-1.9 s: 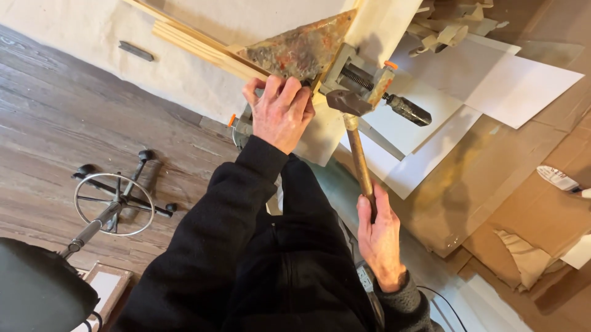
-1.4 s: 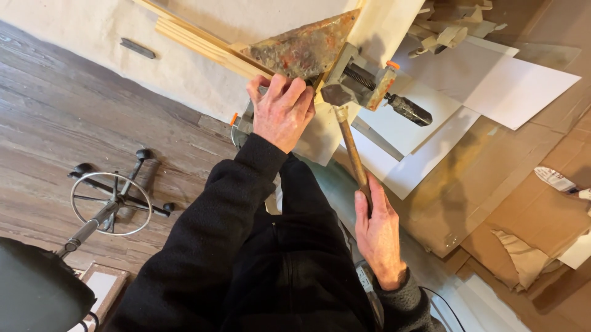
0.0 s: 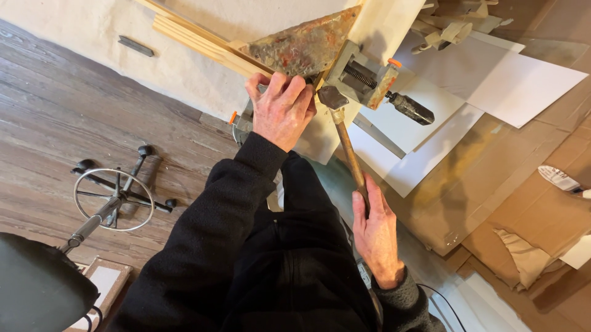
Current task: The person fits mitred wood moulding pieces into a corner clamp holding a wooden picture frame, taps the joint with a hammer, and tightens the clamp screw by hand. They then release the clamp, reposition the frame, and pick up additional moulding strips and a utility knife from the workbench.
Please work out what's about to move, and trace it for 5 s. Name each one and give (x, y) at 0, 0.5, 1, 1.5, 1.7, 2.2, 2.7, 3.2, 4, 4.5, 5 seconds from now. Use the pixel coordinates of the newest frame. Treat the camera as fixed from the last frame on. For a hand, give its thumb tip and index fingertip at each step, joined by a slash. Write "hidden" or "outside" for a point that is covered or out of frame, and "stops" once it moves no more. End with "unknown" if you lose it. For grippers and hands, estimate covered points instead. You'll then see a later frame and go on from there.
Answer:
wooden-handled hammer: (344, 138) (344, 138) (345, 137) (345, 136) (345, 134) (349, 139) (368, 153) (366, 184) (335, 136) (381, 145) (333, 129)
left hand: (308, 99)/(307, 91) (307, 99)/(307, 91) (308, 99)/(307, 91) (309, 99)/(307, 92) (309, 99)/(308, 90) (308, 97)/(308, 90) (298, 116)/(304, 53) (304, 99)/(326, 39) (295, 101)/(319, 34) (302, 96)/(318, 33) (293, 95)/(317, 33)
right hand: (357, 193)/(366, 172) (357, 193)/(366, 172) (357, 193)/(366, 172) (356, 194)/(365, 172) (355, 194)/(364, 172) (356, 195)/(365, 174) (362, 216)/(373, 196) (357, 240)/(359, 230) (335, 193)/(340, 185) (353, 202)/(357, 189) (337, 189)/(343, 179)

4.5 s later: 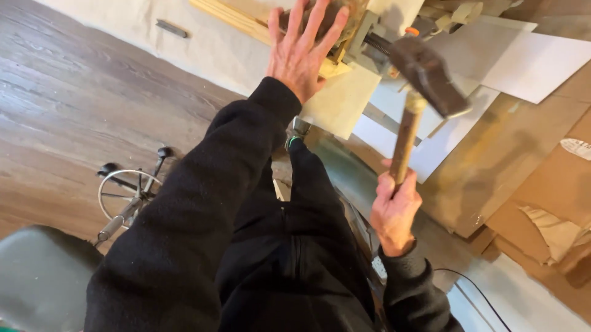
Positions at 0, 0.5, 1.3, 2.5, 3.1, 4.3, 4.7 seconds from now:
wooden-handled hammer: (412, 115) (361, 108) hidden hidden hidden hidden hidden
paint-stained triangular plate: (326, 18) (326, 18) (326, 18) (326, 18) (326, 18) (326, 18) (359, 37)
black clamp screw handle: (437, 85) (437, 85) (437, 85) (438, 79) (451, 80) (435, 95) (435, 95)
black clamp screw handle: hidden hidden (286, 154) (278, 157) (274, 168) hidden hidden
left hand: (330, 79)/(348, 11) (320, 79)/(346, 11) (310, 150)/(283, 127) (299, 154)/(286, 151) (269, 149)/(289, 169) (334, 77)/(306, 19) (351, 72)/(344, 1)
right hand: (387, 174)/(390, 163) (369, 165)/(373, 157) unknown

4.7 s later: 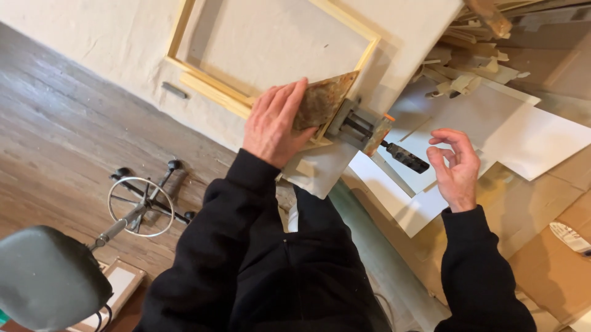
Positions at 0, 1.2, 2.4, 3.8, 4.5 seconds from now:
light wooden picture frame: (274, 51) (261, 19) (265, 13) outside outside
paint-stained triangular plate: (317, 101) (236, 9) (236, 9) (285, 35) (289, 63)
left hand: (312, 129)/(299, 74) (157, 23)/(161, 14) (353, 4)/(352, 1) (267, 46)/(290, 24) (273, 63)/(299, 41)
right hand: (428, 149)/(435, 134) (379, 27)/(383, 17) (111, 41)/(122, 27) (341, 41)/(352, 34) (337, 47)/(348, 35)

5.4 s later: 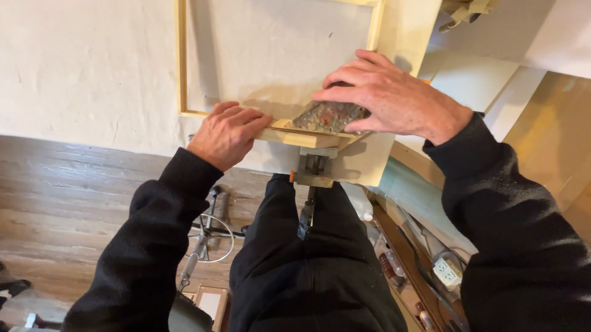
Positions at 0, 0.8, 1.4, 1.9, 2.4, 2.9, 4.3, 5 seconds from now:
paint-stained triangular plate: (332, 111) (326, 111) (323, 99) (325, 97) (325, 98) (329, 95) (340, 90) (340, 90)
mitred wood moulding strip: (282, 136) (275, 138) (301, 134) (287, 132) (294, 136) (300, 138) (302, 133) (303, 132)
left hand: (253, 129)/(269, 115) (247, 141)/(259, 122) (275, 154)/(298, 135) (245, 113)/(254, 106) (244, 114)/(257, 113) (313, 156)/(328, 129) stops
right hand: (348, 137)/(318, 99) (347, 129)/(326, 95) (347, 127)/(338, 106) (346, 147)/(328, 109) (345, 148)/(328, 111) (348, 151)/(331, 113) (301, 228)/(307, 218) (302, 219)/(292, 221)

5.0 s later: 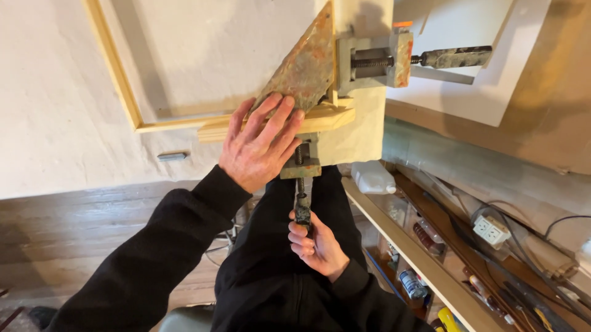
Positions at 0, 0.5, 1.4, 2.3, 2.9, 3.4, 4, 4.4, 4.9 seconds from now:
black clamp screw handle: (456, 57) (456, 57) (456, 57) (456, 57) (456, 57) (456, 57) (446, 64) (448, 59) (450, 60)
black clamp screw handle: (302, 214) (305, 214) (317, 207) stops
left hand: (295, 141)/(301, 112) (295, 142)/(299, 113) (337, 136)/(354, 96) (335, 127)/(345, 95) (337, 129)/(348, 99) (338, 126)/(347, 103) (335, 125)/(344, 99) (334, 127)/(343, 102) (332, 129)/(340, 102)
right hand: (307, 212)/(295, 217) (315, 213)/(293, 209) outside outside outside outside (457, 54)/(447, 63) (453, 72)/(454, 50) (443, 78)/(445, 53)

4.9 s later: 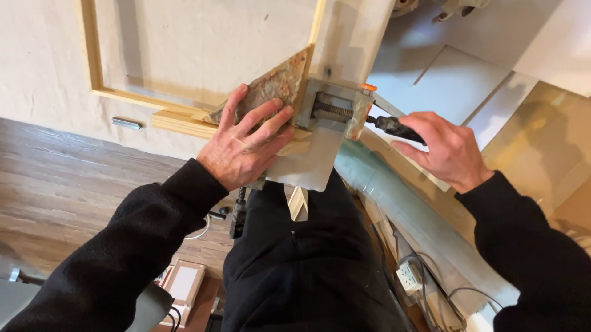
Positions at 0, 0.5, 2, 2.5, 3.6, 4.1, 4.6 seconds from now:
mitred wood moulding strip: (209, 129) (209, 129) (209, 129) (224, 128) (208, 124) stops
black clamp screw handle: (403, 130) (397, 123) (402, 101) hidden hidden hidden hidden
black clamp screw handle: (237, 219) (237, 219) (248, 209) hidden hidden hidden hidden
left hand: (275, 152)/(289, 130) (273, 156)/(288, 131) (265, 138)/(282, 112) (203, 110)/(228, 68) (161, 103)/(180, 97) (158, 103)/(177, 100) (154, 104)/(177, 100)
right hand: (394, 143)/(404, 120) (395, 123)/(389, 121) (241, 202)/(249, 212) (211, 148)/(279, 135) (220, 151)/(261, 136) (220, 155)/(260, 138) (221, 159)/(261, 143)

